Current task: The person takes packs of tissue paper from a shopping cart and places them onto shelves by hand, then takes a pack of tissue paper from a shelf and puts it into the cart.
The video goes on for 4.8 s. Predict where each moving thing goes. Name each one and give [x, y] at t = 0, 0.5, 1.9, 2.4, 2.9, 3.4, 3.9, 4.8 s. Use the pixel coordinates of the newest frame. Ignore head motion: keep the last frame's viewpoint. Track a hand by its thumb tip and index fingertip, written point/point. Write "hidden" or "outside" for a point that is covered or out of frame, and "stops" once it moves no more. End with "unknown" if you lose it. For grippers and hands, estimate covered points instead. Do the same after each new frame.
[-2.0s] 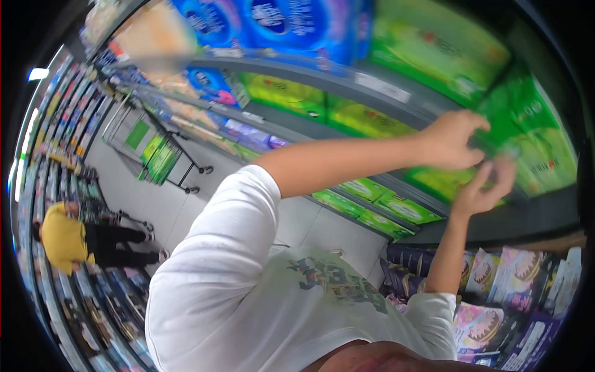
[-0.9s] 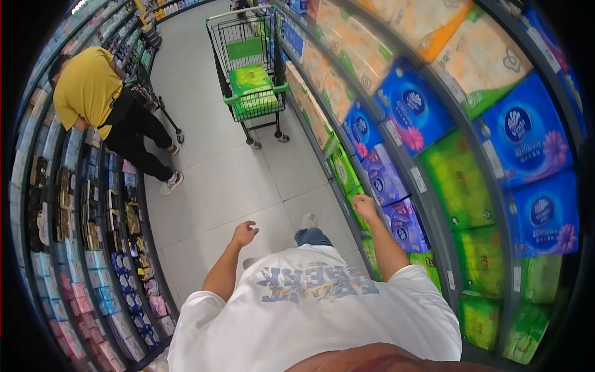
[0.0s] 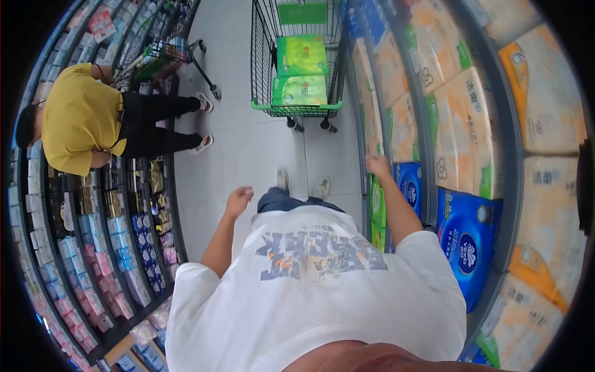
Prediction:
light green 6-pack of tissues: [299, 91] [299, 91] [298, 94] [299, 77] outside [305, 60] [331, 217] outside
left hand: [251, 193]/[252, 190] [253, 152]/[254, 150] [283, 87]/[282, 90] [283, 73]/[280, 76] [248, 0]/outside [274, 49]/[287, 39] [305, 186]/[331, 177] [341, 345]/[350, 346]
right hand: [367, 157]/[365, 159] [362, 202]/[364, 201] [312, 87]/[321, 93] [313, 69]/[321, 78] [295, 2]/[313, 3] [306, 76]/[324, 77] [311, 251]/[333, 253] [309, 367]/[310, 368]

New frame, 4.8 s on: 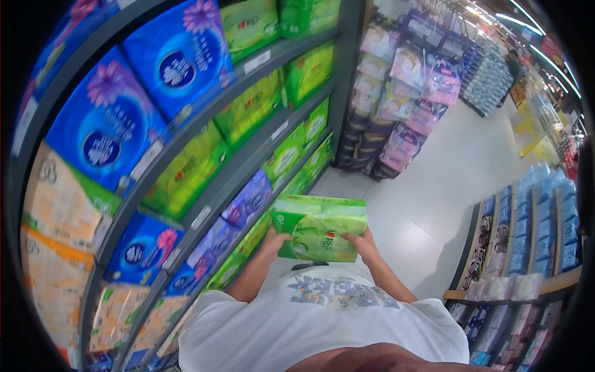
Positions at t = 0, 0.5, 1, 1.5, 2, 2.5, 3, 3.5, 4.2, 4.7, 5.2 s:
light green 6-pack of tissues: [268, 206] [332, 85] [286, 17] [271, 24] [272, 23] [270, 23] stops
left hand: [290, 236]/[287, 221] [297, 106]/[283, 81] [257, 26]/[242, 12] [258, 33]/[239, 17] [263, 17]/[266, 0] [262, 12]/outside [260, 13]/outside [281, 29]/[279, 11] [266, 51]/[257, 31] [311, 274]/[305, 278] [366, 341]/[368, 339]
right hand: [345, 232]/[351, 219] [361, 90]/[366, 85] [329, 1]/outside [304, 12]/[301, 7] [297, 7]/outside outside outside [309, 52]/[305, 39] [339, 160]/[339, 159] [340, 195]/[341, 196] [308, 235]/[312, 233]

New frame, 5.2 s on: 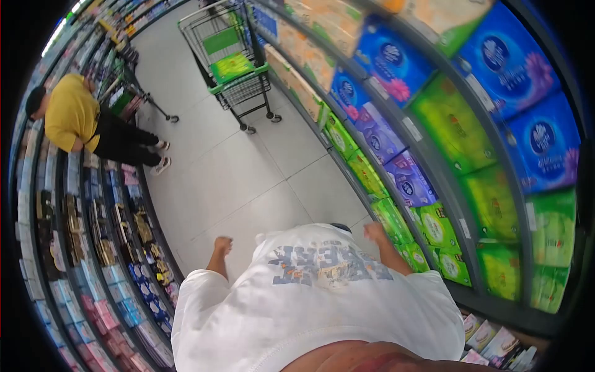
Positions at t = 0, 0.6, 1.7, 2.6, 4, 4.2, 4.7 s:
bright green 10-pack of tissues: [232, 68] [232, 68] [232, 68] [232, 68] [231, 69] [228, 69] [225, 43]
left hand: [231, 239]/[231, 242] [226, 199]/[227, 201] [169, 128]/[171, 130] [190, 49]/[190, 44] [224, 60]/[224, 63] [220, 60]/[221, 63] [217, 30]/[218, 33]
right hand: [363, 228]/[364, 232] [332, 178]/[334, 181] [237, 92]/[239, 95] [227, 68]/[228, 71] [234, 66]/[238, 71] [230, 66]/[236, 72] [223, 40]/[229, 54]

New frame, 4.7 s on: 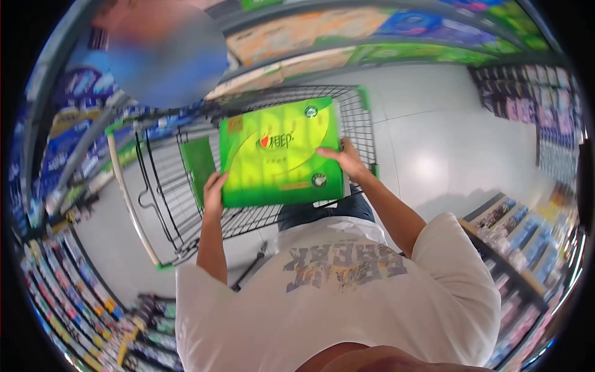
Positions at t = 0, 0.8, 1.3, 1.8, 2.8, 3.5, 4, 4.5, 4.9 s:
bright green 10-pack of tissues: [281, 153] [489, 180] [520, 163] [545, 114] [526, 43] [524, 33] [522, 30] stops
left hand: [223, 174]/[226, 170] [479, 167]/[468, 155] [524, 150]/[519, 134] [547, 99]/[541, 83] [522, 42]/[521, 36] [525, 36]/[522, 30] [524, 33]/[521, 26] [522, 31]/[518, 24] [519, 30]/[515, 22]
right hand: [322, 151]/[337, 145] [510, 200]/[501, 196] [528, 188]/[520, 183] [553, 139]/[548, 135] [539, 52]/[538, 48] [537, 45]/[535, 39] [536, 41]/[533, 36] stops

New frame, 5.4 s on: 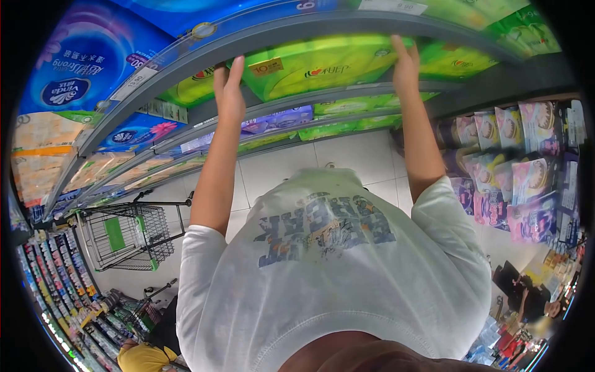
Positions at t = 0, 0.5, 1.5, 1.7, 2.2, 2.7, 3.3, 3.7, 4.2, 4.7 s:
left hand: [239, 61]/[231, 52] [252, 47]/[234, 44] [263, 229]/[259, 231] [255, 274]/[260, 279] [245, 293]/[247, 291] [232, 286]/[234, 286] [148, 257]/[145, 257] [150, 256]/[147, 254] [148, 246]/[150, 245] [151, 248]/[153, 246]
right hand: [395, 38]/[406, 35] [390, 31]/[397, 30] [363, 187]/[360, 183] [326, 191]/[330, 194] [226, 226]/[229, 223] [244, 200]/[240, 199] [192, 202]/[197, 199] [208, 216]/[214, 219] [186, 234]/[192, 228] [193, 233]/[198, 228]

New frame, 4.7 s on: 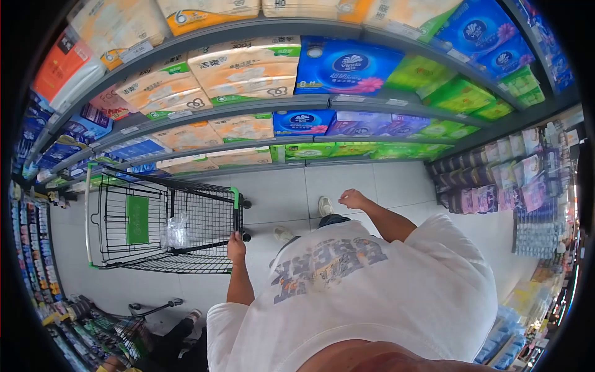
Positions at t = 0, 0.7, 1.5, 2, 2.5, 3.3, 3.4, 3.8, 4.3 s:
blue Vinda tissue pack: [347, 67] [347, 67] [347, 68] [353, 70] [339, 88] [324, 154] [306, 161] [216, 223] [203, 236]
left hand: [237, 232]/[234, 232] [262, 223]/[248, 224] [332, 45]/[327, 33] [332, 58]/[329, 42] [322, 95]/[316, 86] [283, 198]/[273, 193] [278, 210]/[264, 201] [207, 278]/[195, 272] [192, 264]/[194, 266]
right hand: [338, 204]/[340, 200] [395, 87]/[393, 82] [389, 59]/[396, 50] [395, 71]/[405, 56] [386, 97]/[390, 82] [372, 121]/[367, 110] [354, 125]/[347, 116] [257, 203]/[238, 186] [188, 218]/[188, 205]

